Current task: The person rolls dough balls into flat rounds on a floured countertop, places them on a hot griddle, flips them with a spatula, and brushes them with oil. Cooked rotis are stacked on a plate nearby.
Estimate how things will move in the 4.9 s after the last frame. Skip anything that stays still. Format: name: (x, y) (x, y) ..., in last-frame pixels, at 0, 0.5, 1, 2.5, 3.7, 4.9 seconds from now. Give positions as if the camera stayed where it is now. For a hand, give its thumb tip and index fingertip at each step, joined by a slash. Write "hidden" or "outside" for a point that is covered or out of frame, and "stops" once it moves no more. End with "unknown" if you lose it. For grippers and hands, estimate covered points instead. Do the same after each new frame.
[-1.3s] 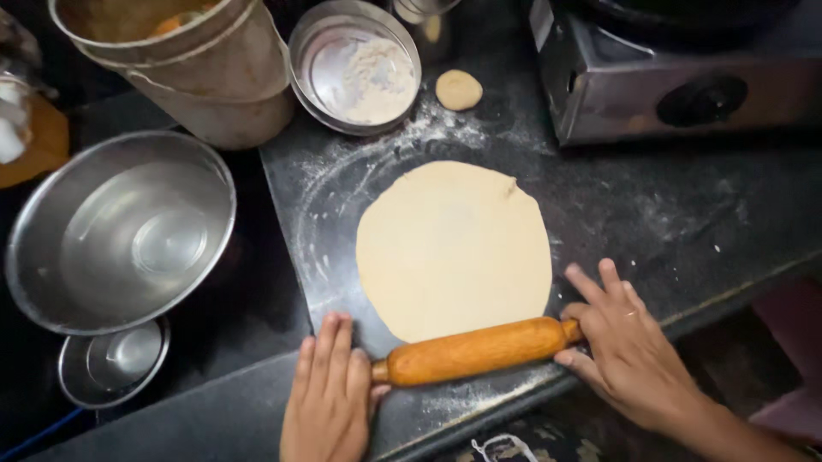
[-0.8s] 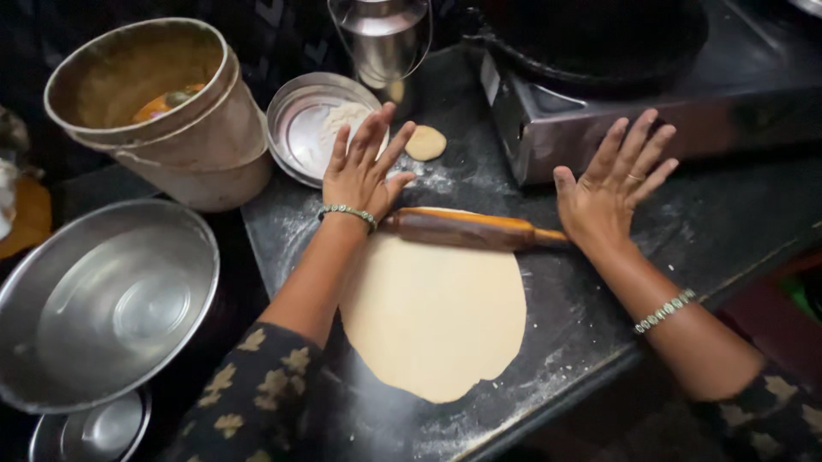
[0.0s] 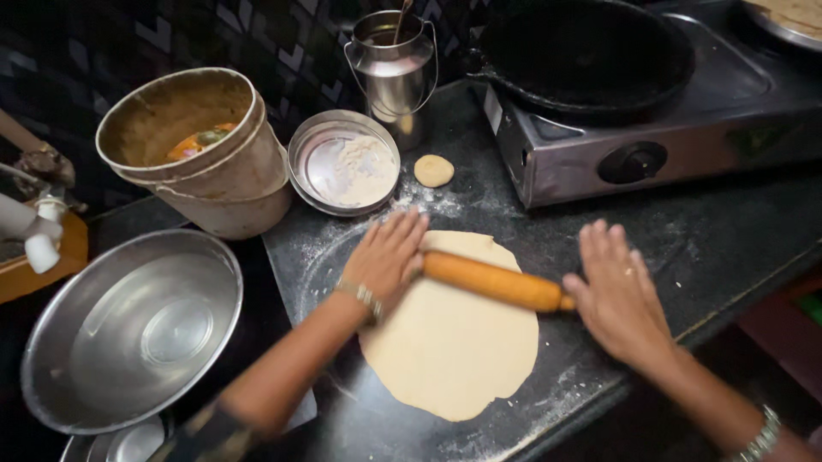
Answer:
wooden rolling pin: (489, 281) (491, 291) (437, 277) (515, 290) (660, 266) (684, 242)
left hand: (426, 263)/(426, 217) (432, 295)/(412, 250) (356, 289)/(321, 245) (444, 239)/(439, 189) (419, 326)/(392, 288) (411, 327)/(396, 295)
right hand: (565, 281)/(586, 229) (554, 300)/(563, 247) (494, 260)/(481, 219) (587, 270)/(608, 239) (679, 268)/(640, 241) (499, 271)/(489, 250)

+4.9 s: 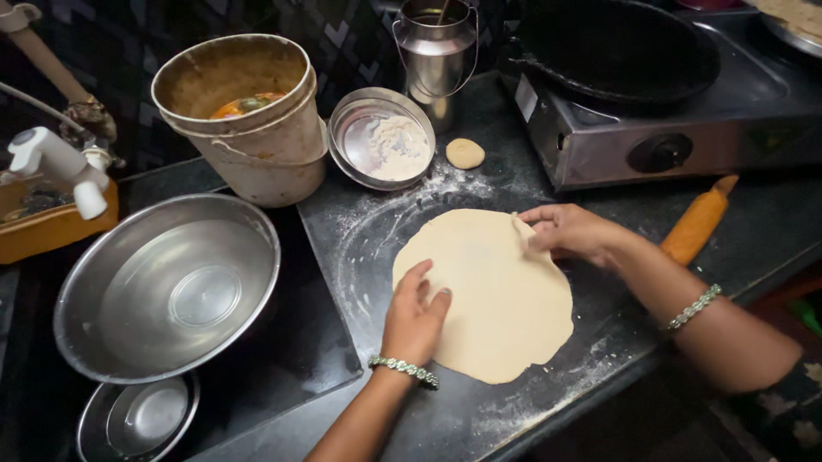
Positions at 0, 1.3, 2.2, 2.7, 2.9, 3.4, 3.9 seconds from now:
flat raw dough round: (484, 294) (525, 164) (631, 11) (612, 58) (610, 57) (615, 43) (641, 24)
left hand: (443, 293)/(426, 264) (678, 218)/(633, 157) (517, 146)/(521, 144) (498, 161)/(500, 156) (479, 167)/(499, 168) (477, 164)/(497, 168) (463, 190)/(440, 168)
right hand: (525, 244)/(513, 227) (530, 66)/(482, 64) outside (606, 22)/outside (593, 47)/(583, 14) (599, 32)/outside outside

